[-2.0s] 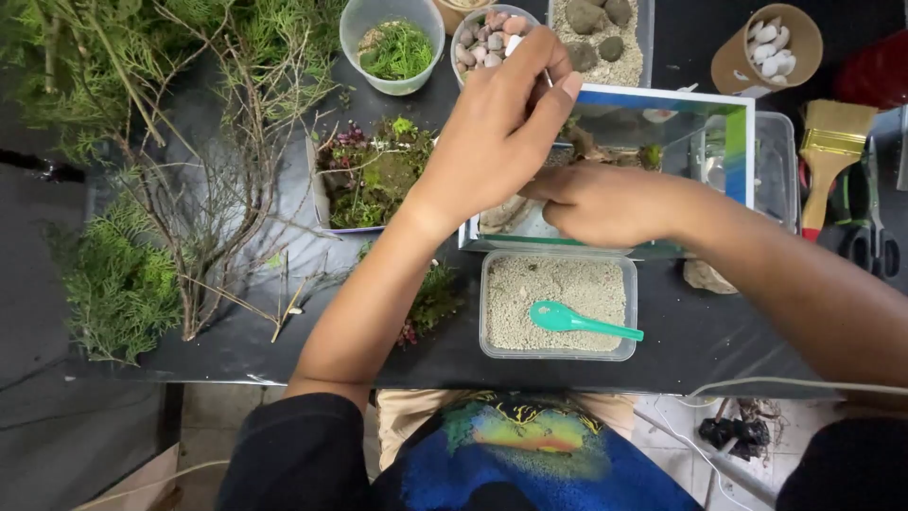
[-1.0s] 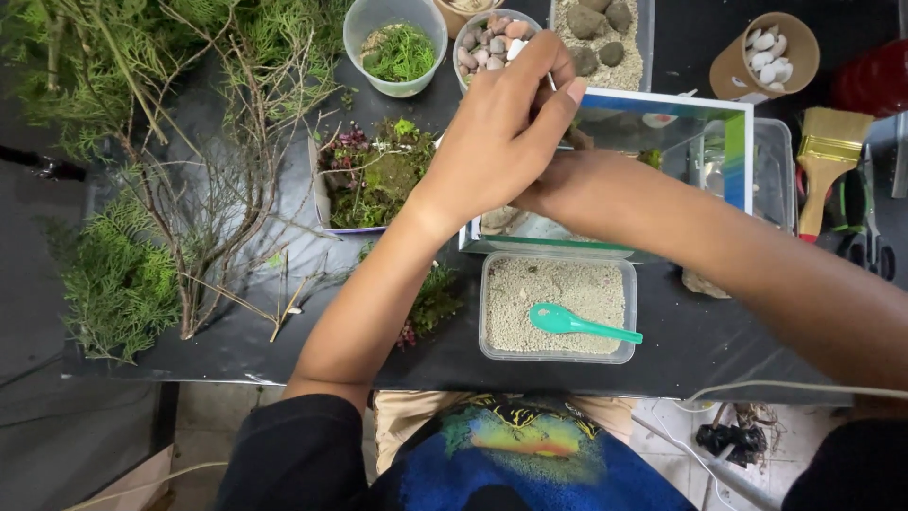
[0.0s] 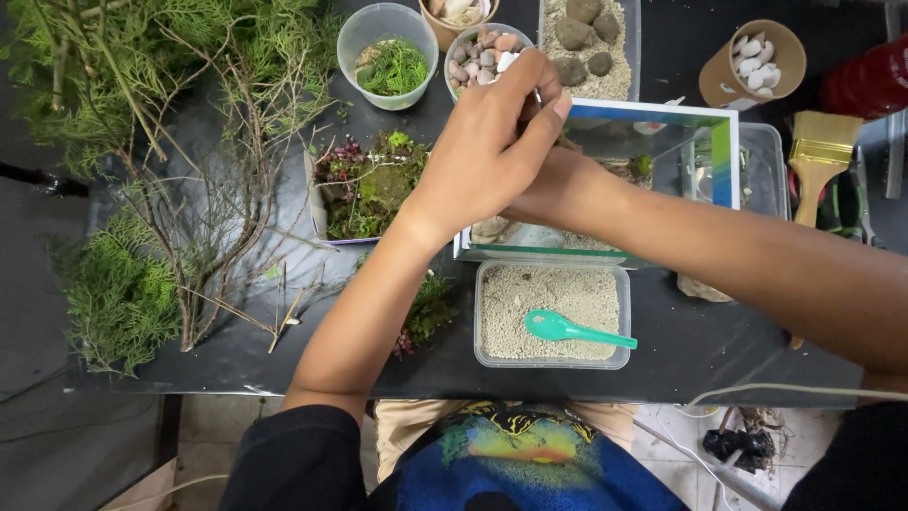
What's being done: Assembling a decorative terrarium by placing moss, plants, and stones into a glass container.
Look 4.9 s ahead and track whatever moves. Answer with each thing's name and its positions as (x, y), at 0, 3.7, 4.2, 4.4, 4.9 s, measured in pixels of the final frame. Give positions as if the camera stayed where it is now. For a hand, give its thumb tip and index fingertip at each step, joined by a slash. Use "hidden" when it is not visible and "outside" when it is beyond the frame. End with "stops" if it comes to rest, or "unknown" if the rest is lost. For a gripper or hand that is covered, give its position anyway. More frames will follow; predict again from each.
right hand: (504, 190)/(486, 194) (568, 201)/(540, 189) (593, 226)/(539, 202) (704, 122)/(664, 86) (615, 38)/(604, 13)

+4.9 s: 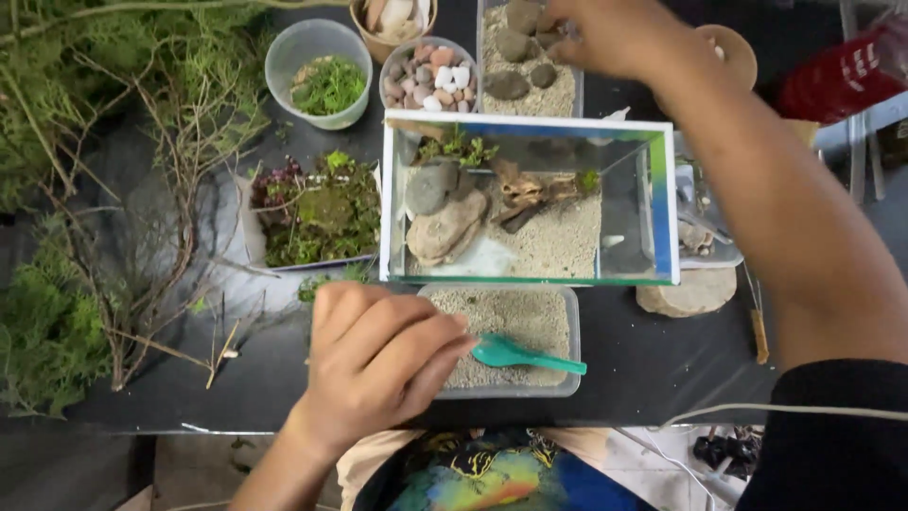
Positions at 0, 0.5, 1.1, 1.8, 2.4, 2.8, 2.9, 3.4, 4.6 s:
left hand: (471, 340)/(459, 322) (469, 284)/(455, 275) (461, 135)/(445, 147) (461, 162)/(451, 149) (456, 168)/(442, 148) (445, 158)/(433, 139) (447, 155)/(435, 135) (435, 143)/(429, 134) (398, 132)/(388, 128)
right hand: (558, 51)/(547, 24) (550, 54)/(551, 38) (521, 108)/(508, 78) (527, 70)/(512, 41) (563, 44)/(549, 21) (551, 82)/(537, 62) (548, 89)/(537, 69) (554, 63)/(542, 42) (517, 58)/(528, 50)

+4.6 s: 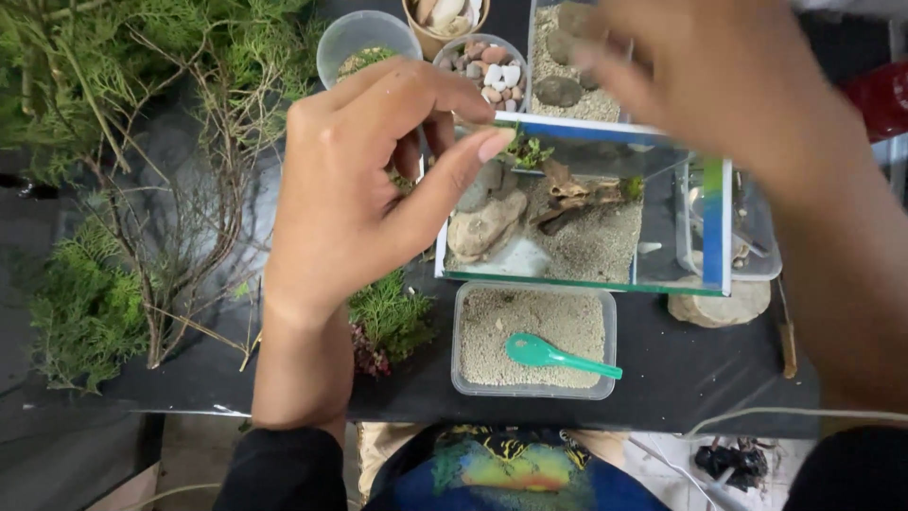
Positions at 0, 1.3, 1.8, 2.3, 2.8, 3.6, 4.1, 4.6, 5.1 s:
purple flower sprig: hidden hidden hidden hidden hidden hidden (309, 184) (332, 159) (332, 158)
left hand: (501, 135)/(486, 129) (521, 171)/(505, 164) (467, 130)/(456, 124) (378, 54)/(363, 54) (387, 49)/(385, 44) (313, 58)/(308, 92) (271, 199)/(297, 158) (297, 172)/(310, 173) (296, 175)/(313, 168)
right hand: (584, 63)/(594, 56) (486, 178)/(501, 181) (514, 204)/(514, 215) (643, 226)/(633, 208) (624, 230)/(620, 226) (615, 234)/(612, 212) (615, 222)/(607, 199) stops

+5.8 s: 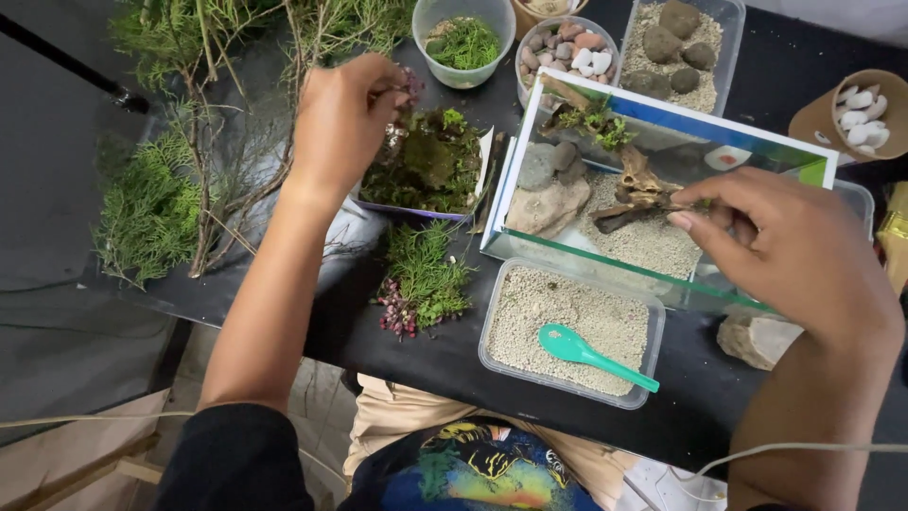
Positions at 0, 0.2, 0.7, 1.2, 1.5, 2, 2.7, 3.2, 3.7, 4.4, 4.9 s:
purple flower sprig: (407, 89) (416, 84) (422, 123) (399, 141) (408, 131) (505, 131) (671, 197) (667, 220) (685, 181) (638, 121) (592, 128)
left hand: (393, 91)/(400, 81) (395, 86)/(405, 72) (385, 128)/(405, 118) (380, 133)/(386, 123) (380, 125)/(372, 110) (477, 118)/(452, 83) (653, 174)/(685, 163) (644, 202)/(688, 170) (658, 175)/(665, 180) (614, 130)/(654, 102) (588, 123)/(612, 109)
right hand: (689, 224)/(680, 200) (690, 225)/(678, 200) (687, 224)/(678, 201) (684, 224)/(679, 195) (686, 223)/(681, 197) (692, 217)/(682, 192) (687, 210)/(695, 180) (697, 208)/(702, 190) (735, 188)/(723, 169) outside outside

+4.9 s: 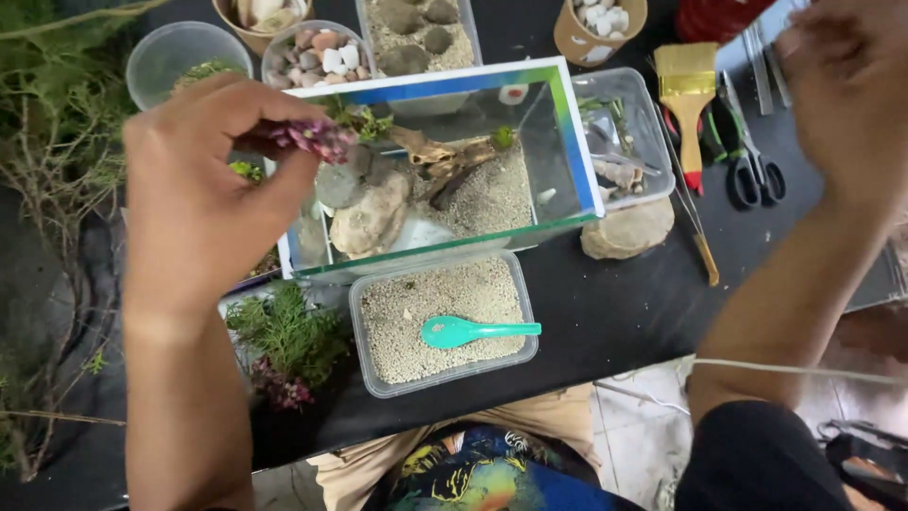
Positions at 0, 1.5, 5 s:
purple flower sprig: (312, 139) (309, 159) hidden
left hand: (302, 138)/(317, 114) (294, 148)/(319, 150) unknown
right hand: (790, 41)/(798, 23) (750, 103)/(735, 87) (486, 323)/(474, 304)

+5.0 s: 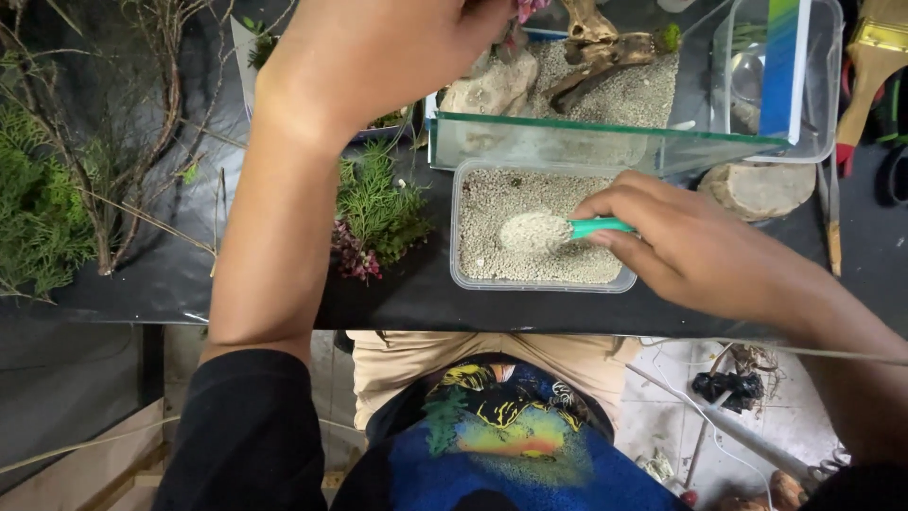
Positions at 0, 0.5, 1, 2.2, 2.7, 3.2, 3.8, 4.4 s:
green plastic spoon: (565, 230) (599, 208) (563, 51) (503, 23) (494, 29) (493, 32) (576, 225) (538, 239)
right hand: (597, 239)/(577, 221) (645, 222)/(619, 197) (602, 69)/(593, 42) (589, 30)/(584, 62) (568, 25)/(584, 50) (542, 27)/(568, 52) (646, 238)/(592, 206) (684, 235)/(673, 229)

